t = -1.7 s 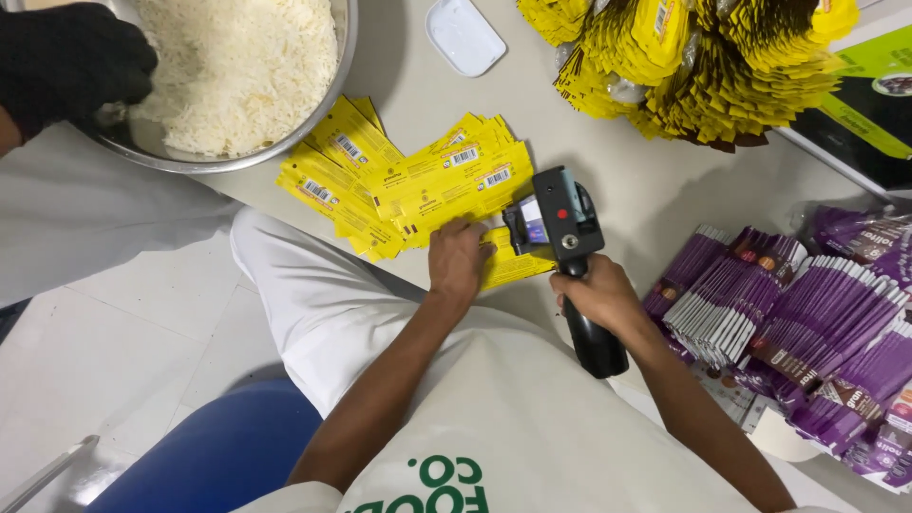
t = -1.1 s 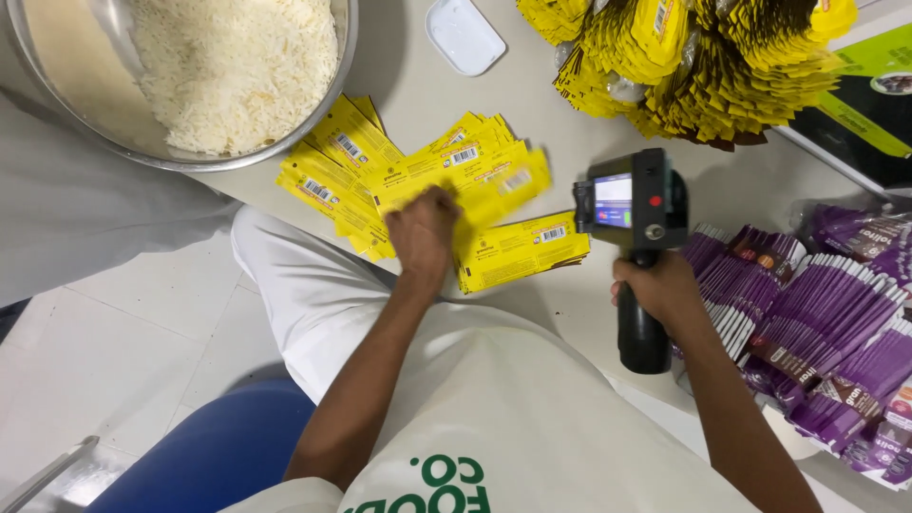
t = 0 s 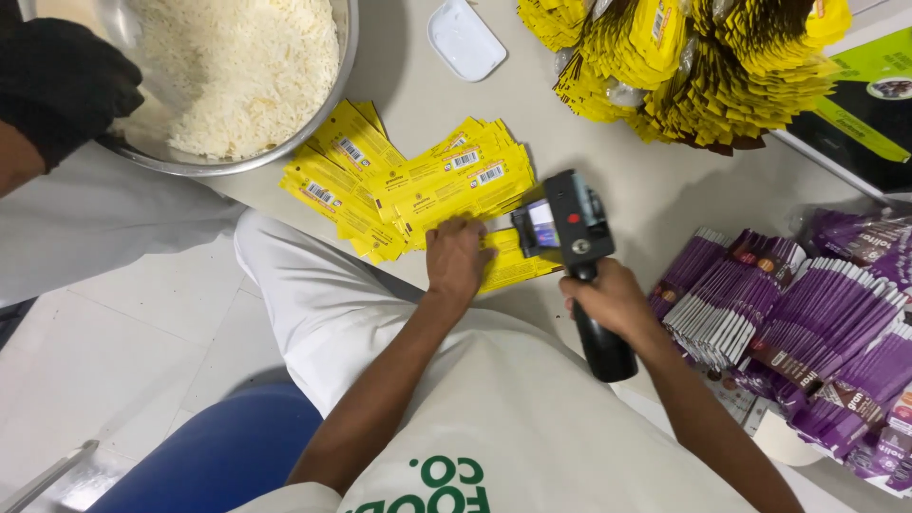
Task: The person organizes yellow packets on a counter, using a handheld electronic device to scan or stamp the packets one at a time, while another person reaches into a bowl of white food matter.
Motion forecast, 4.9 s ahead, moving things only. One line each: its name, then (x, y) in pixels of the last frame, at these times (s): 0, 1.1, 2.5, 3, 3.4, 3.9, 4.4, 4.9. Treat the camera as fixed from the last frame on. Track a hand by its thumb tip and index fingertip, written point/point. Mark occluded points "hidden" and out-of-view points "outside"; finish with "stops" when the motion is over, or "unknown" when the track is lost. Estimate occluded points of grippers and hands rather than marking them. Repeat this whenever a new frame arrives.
black handheld inkjet printer: (579, 255) (599, 240) (576, 254) (583, 246) (630, 234) (572, 250) (642, 231) (643, 237)
yellow packet: hidden hidden hidden (516, 258) (523, 245) (478, 196) stops
right hand: (558, 289)/(565, 293) (578, 276)/(584, 277) (561, 285)/(569, 289) (560, 279)/(569, 286) (594, 268)/(605, 279) (557, 279)/(564, 283) (606, 261)/(614, 280) (605, 262)/(615, 286)

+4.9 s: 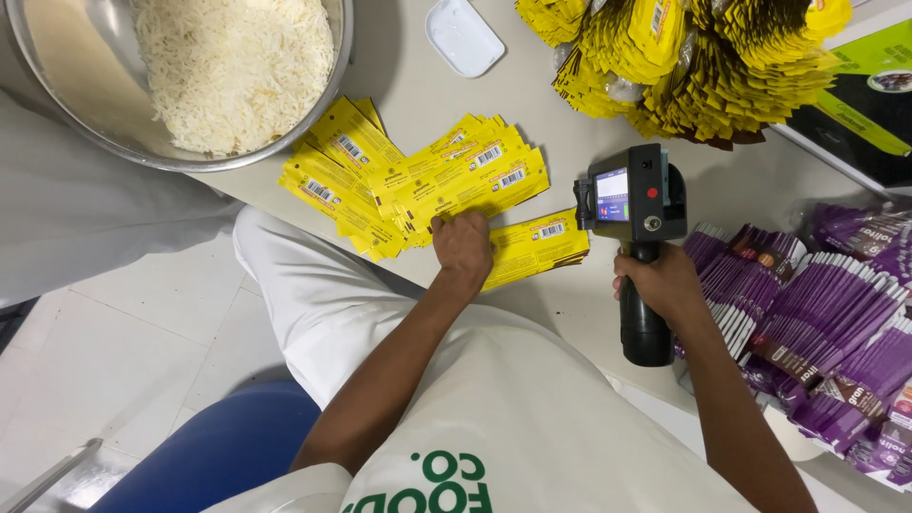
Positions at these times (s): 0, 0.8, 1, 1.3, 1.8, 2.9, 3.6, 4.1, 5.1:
black handheld inkjet printer: (641, 232) (637, 239) (595, 245) (575, 251) (582, 248) (563, 256) (566, 249) (601, 243) (567, 256)
yellow packet: (524, 247) (493, 189) (459, 188) (459, 188) hidden hidden hidden hidden hidden
left hand: (484, 246)/(480, 238) (455, 217)/(452, 203) (491, 242)/(484, 227) (490, 252)/(485, 246) (494, 245)/(488, 225) (494, 255)/(488, 247) (496, 251)/(491, 237) (483, 230)/(477, 214) (492, 255)/(490, 246)
right hand: (604, 257)/(613, 282) (595, 266)/(612, 285) (567, 279)/(582, 291) (560, 279)/(569, 283) (566, 280)/(576, 285) (551, 284)/(563, 294) (553, 278)/(562, 284) (576, 277)/(588, 286) (556, 288)/(563, 293)

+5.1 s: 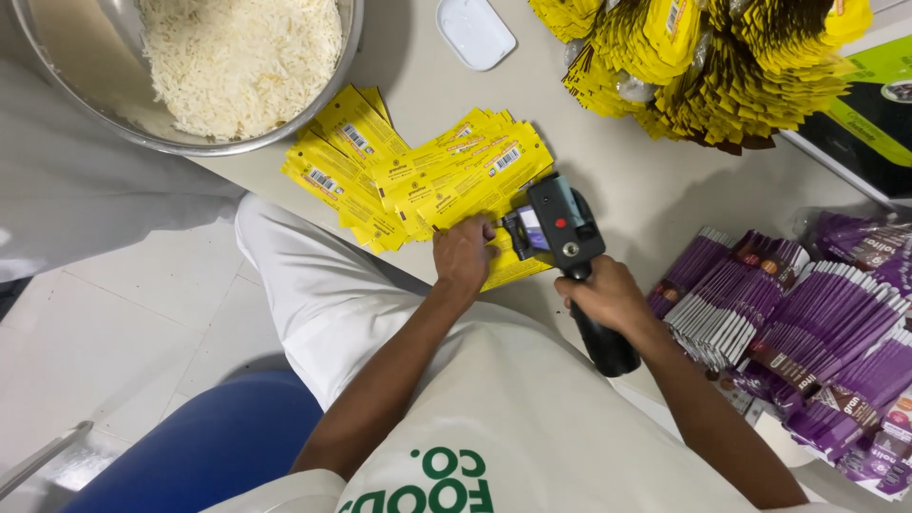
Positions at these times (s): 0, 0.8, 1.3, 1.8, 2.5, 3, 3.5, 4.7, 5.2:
black handheld inkjet printer: (571, 255) (581, 254) (589, 249) (627, 235) (586, 243) (584, 245) (579, 246) (570, 248) (626, 239)
yellow packet: hidden hidden hidden hidden hidden hidden hidden (513, 257) (485, 183)
left hand: (495, 251)/(494, 242) (505, 239)/(493, 204) (495, 247)/(489, 232) (490, 245)/(487, 239) (490, 243)/(489, 235) (490, 236)/(486, 214) (500, 245)/(493, 230) (500, 245)/(495, 229) (470, 214)/(463, 191)
right hand: (560, 287)/(566, 292) (565, 285)/(569, 294) (570, 279)/(577, 289) (597, 267)/(607, 277) (571, 272)/(579, 277) (563, 275)/(570, 286) (561, 280)/(569, 288) (557, 283)/(562, 290) (585, 268)/(602, 278)

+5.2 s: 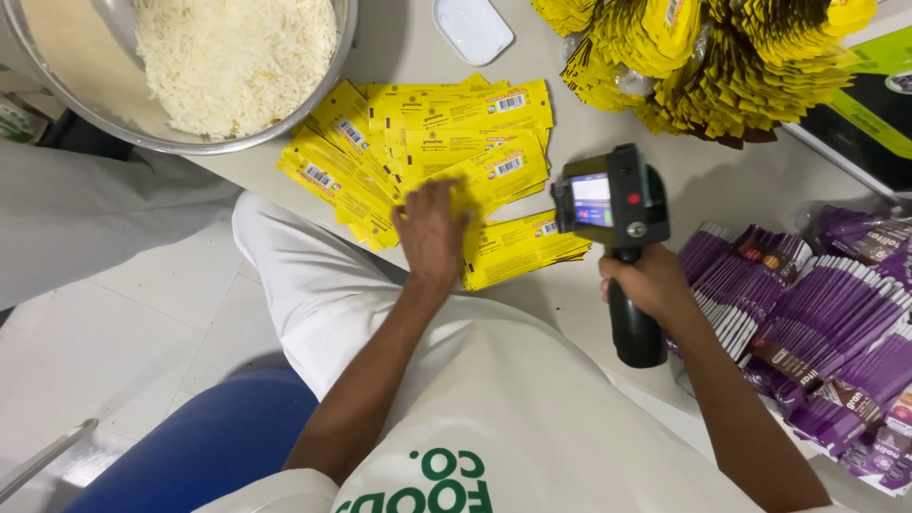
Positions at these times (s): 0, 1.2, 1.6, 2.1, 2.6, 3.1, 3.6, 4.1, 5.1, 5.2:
black handheld inkjet printer: (624, 235) (598, 238) (654, 228) (653, 231) (574, 243) (628, 232) (607, 232) (651, 226) (632, 231) (647, 229)
yellow packet: hidden (522, 246) (522, 246) (525, 244) (464, 179) hidden hidden hidden hidden hidden
yellow packet: hidden hidden hidden hidden (515, 254) (484, 184) (479, 186) (479, 186) hidden hidden
yellow packet: hidden hidden hidden hidden hidden hidden hidden hidden (525, 240) (513, 203)
left hand: (467, 212)/(459, 189) (491, 242)/(487, 228) (487, 241)/(485, 230) (485, 238)/(485, 231) (499, 241)/(492, 229) (461, 201)/(451, 180) (490, 244)/(488, 236) (484, 238)/(486, 232) (489, 236)/(489, 235) (471, 218)/(470, 213)
right hand: (583, 265)/(600, 275) (575, 271)/(586, 277) (613, 256)/(624, 273) (611, 260)/(622, 275) (555, 275)/(566, 281) (587, 263)/(605, 269) (583, 267)/(594, 276) (613, 255)/(624, 270) (595, 262)/(607, 271) (601, 262)/(619, 269)

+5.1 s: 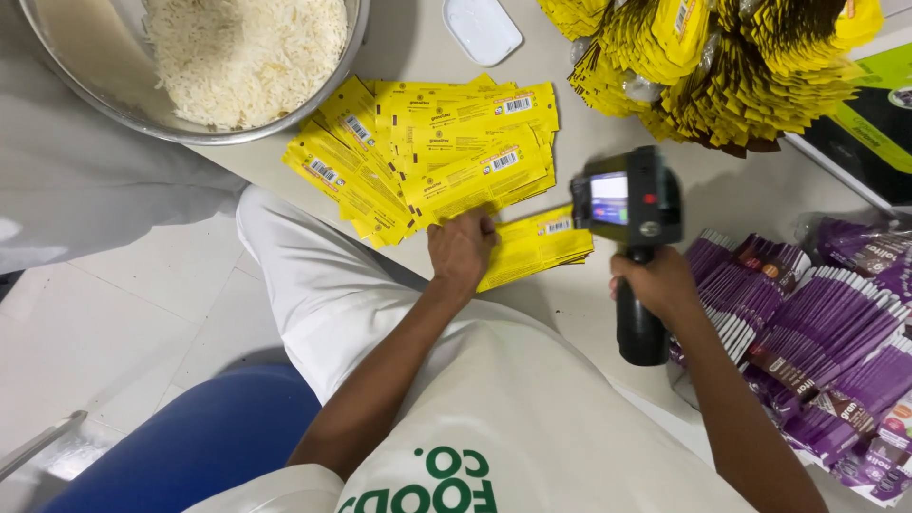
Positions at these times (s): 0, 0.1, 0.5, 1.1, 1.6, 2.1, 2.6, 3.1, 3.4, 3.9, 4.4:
black handheld inkjet printer: (636, 235) (650, 233) (575, 246) (613, 245) (568, 251) (565, 255) (571, 253) (598, 250) (607, 251) (581, 250) (641, 237)
yellow packet: (527, 241) (517, 203) (483, 182) hidden hidden hidden hidden hidden hidden hidden hidden
yellow packet: hidden hidden hidden (515, 256) (515, 256) (515, 256) (515, 256) (488, 216) (485, 191) (471, 162) (471, 162)
yellow packet: hidden hidden hidden hidden hidden hidden hidden (520, 255) (520, 255) (520, 255) (523, 209)
left hand: (492, 236)/(492, 235) (474, 217)/(474, 212) (500, 242)/(495, 232) (488, 226)/(483, 211) (496, 243)/(493, 231) (490, 241)/(493, 234) (489, 239)/(493, 232) (486, 235)/(485, 215) (471, 206)/(487, 168) (499, 247)/(489, 233) (480, 216)/(478, 211)
right hand: (598, 264)/(609, 274) (604, 265)/(621, 272) (562, 278)/(570, 282) (588, 276)/(595, 285) (554, 281)/(561, 287) (550, 282)/(557, 293) (552, 279)/(561, 289) (575, 276)/(586, 287) (577, 278)/(591, 284) (565, 279)/(572, 290) (603, 263)/(610, 274)

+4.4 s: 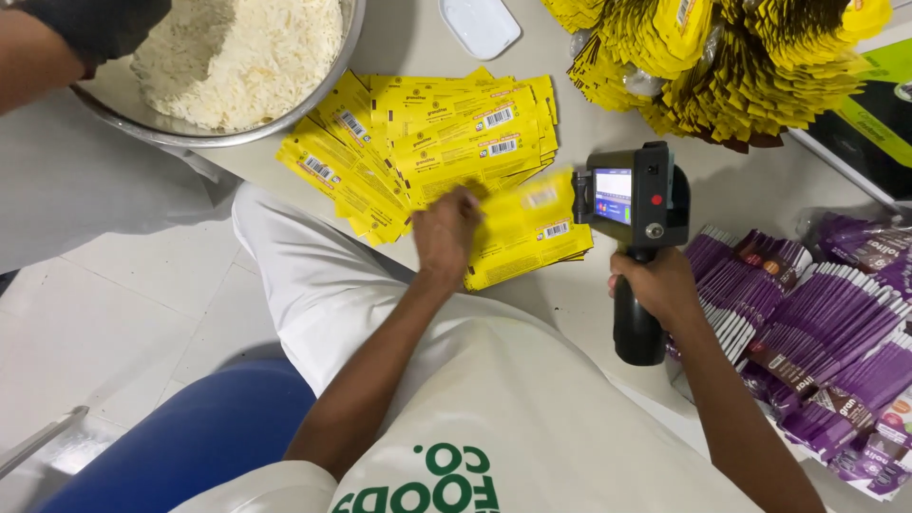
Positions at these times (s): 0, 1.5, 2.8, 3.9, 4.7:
black handheld inkjet printer: (638, 235) (642, 243) (677, 282) (625, 273) (646, 252)
yellow packet: hidden (526, 254) (526, 254) (526, 254) (519, 235)
left hand: (476, 214)/(474, 209) (490, 250)/(485, 238) (708, 477)/(701, 401) (456, 198)/(452, 166) (474, 234)/(473, 225)
right hand: (600, 261)/(607, 272) (601, 274)/(611, 284) (640, 317)/(641, 311) (576, 297)/(594, 310) (600, 278)/(608, 286)

